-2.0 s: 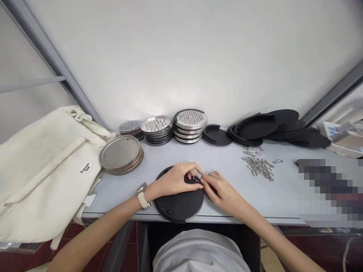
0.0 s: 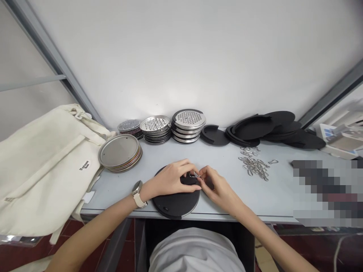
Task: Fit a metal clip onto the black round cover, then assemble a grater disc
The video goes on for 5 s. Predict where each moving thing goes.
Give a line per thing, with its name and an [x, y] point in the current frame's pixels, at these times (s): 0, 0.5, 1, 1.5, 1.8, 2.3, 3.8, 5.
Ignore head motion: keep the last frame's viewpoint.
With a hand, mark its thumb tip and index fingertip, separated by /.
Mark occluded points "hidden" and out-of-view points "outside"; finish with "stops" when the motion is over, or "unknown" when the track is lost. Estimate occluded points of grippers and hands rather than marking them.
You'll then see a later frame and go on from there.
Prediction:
right hand: [201, 179]/[199, 179] [201, 182]/[201, 184] [200, 182]/[201, 184] [200, 181]/[202, 187] [201, 182]/[203, 188] [201, 184]/[204, 190] [200, 180]/[207, 190] [199, 179]/[207, 190]

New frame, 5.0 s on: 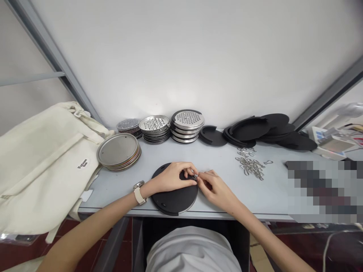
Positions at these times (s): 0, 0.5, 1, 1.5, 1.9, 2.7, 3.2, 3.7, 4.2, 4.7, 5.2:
right hand: [198, 179]/[205, 189] [198, 179]/[199, 188] [199, 180]/[199, 187] [198, 180]/[199, 187] [199, 179]/[201, 188] [198, 181]/[201, 189] [197, 180]/[200, 189] [198, 179]/[197, 186] [197, 178]/[197, 186] [198, 179]/[199, 187] [198, 178]/[199, 184]

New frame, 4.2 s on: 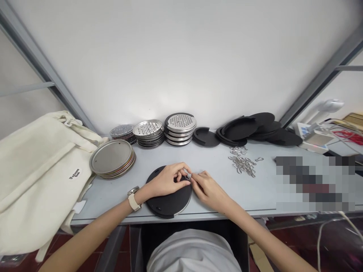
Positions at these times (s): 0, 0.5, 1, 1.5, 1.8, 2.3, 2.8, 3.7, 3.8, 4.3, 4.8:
black round cover with perforated steel face: [168, 191] [168, 191] [169, 192] [170, 193] [168, 193] [169, 191] [179, 187] [192, 117] [188, 116] [185, 118] [182, 116]
small metal clip: [188, 176] [187, 177] [188, 178] [184, 177] [179, 179] [181, 177] hidden hidden hidden hidden hidden
left hand: [189, 183]/[191, 175] [189, 183]/[191, 175] [190, 184]/[192, 174] [183, 202]/[185, 176] [169, 223]/[177, 187] [174, 221]/[181, 191] [196, 208]/[191, 194] [173, 167]/[176, 168] [173, 167]/[176, 169] [177, 175]/[181, 175] [177, 178]/[182, 178]
right hand: [192, 180]/[192, 188] [192, 181]/[194, 189] [192, 180]/[193, 185] [190, 181]/[182, 178] [194, 188]/[180, 174] [197, 197]/[181, 173] [195, 184]/[187, 174] [199, 119]/[199, 126] [194, 116]/[195, 124] [192, 112]/[196, 120] [191, 123]/[194, 123]

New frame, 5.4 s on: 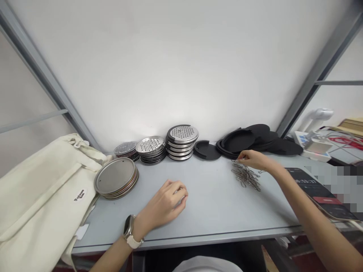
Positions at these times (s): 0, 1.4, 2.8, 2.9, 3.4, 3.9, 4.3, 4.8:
plain round metal tray: [115, 175] [115, 175] [115, 174] [115, 174] [132, 167] [183, 197] stops
left hand: [185, 198]/[187, 199] [185, 200]/[187, 202] [131, 181]/[129, 183] [130, 180]/[129, 182] [131, 180]/[134, 175] [187, 222]/[187, 225] [134, 147]/[133, 146] [129, 149]/[125, 151]
right hand: [238, 160]/[240, 162] [181, 141]/[183, 133] [201, 149]/[200, 142] [201, 150]/[200, 144] [201, 150]/[200, 146] [203, 150]/[202, 147] [203, 151]/[201, 148] [204, 152]/[201, 150]

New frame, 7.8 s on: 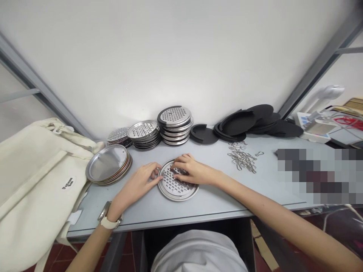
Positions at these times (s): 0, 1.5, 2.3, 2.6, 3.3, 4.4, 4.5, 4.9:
plain round metal tray: [179, 181] [178, 179] [178, 179] [179, 179] [176, 174] [175, 170] stops
thin spiked grater disc: [178, 179] [178, 176] [177, 178] [178, 178] [175, 173] [175, 169] stops
left hand: [163, 177]/[163, 172] [176, 194]/[178, 162] [175, 195]/[178, 162] [177, 196]/[179, 162] [171, 168]/[173, 162] [147, 138]/[146, 139] [146, 138]/[147, 138] [145, 135]/[148, 135]
right hand: [175, 177]/[171, 170] [187, 193]/[172, 159] [185, 204]/[177, 176] [186, 203]/[179, 182] [190, 189]/[182, 179] [191, 187]/[186, 183] stops

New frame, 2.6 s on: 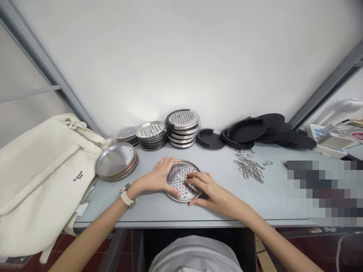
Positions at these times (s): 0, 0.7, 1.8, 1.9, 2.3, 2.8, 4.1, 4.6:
plain round metal tray: [184, 181] [181, 176] stops
thin spiked grater disc: [183, 181] [181, 175] [181, 172] [181, 172] [181, 172] [181, 172] hidden hidden
perforated steel lid: [150, 130] [150, 130] [152, 129] [152, 129] [151, 129] [153, 119] [181, 169] [181, 170]
left hand: [182, 198]/[185, 164] [177, 170]/[179, 164] [154, 139]/[154, 139] [154, 138]/[154, 139] [153, 136]/[155, 136] [148, 132]/[151, 131] [167, 165]/[164, 164] [168, 168]/[165, 166]
right hand: [190, 206]/[184, 184] [195, 193]/[187, 182] [196, 191]/[191, 186] [196, 190]/[191, 186] [197, 192]/[191, 188] [199, 187]/[191, 178] [193, 160]/[191, 160] [193, 160]/[193, 160]

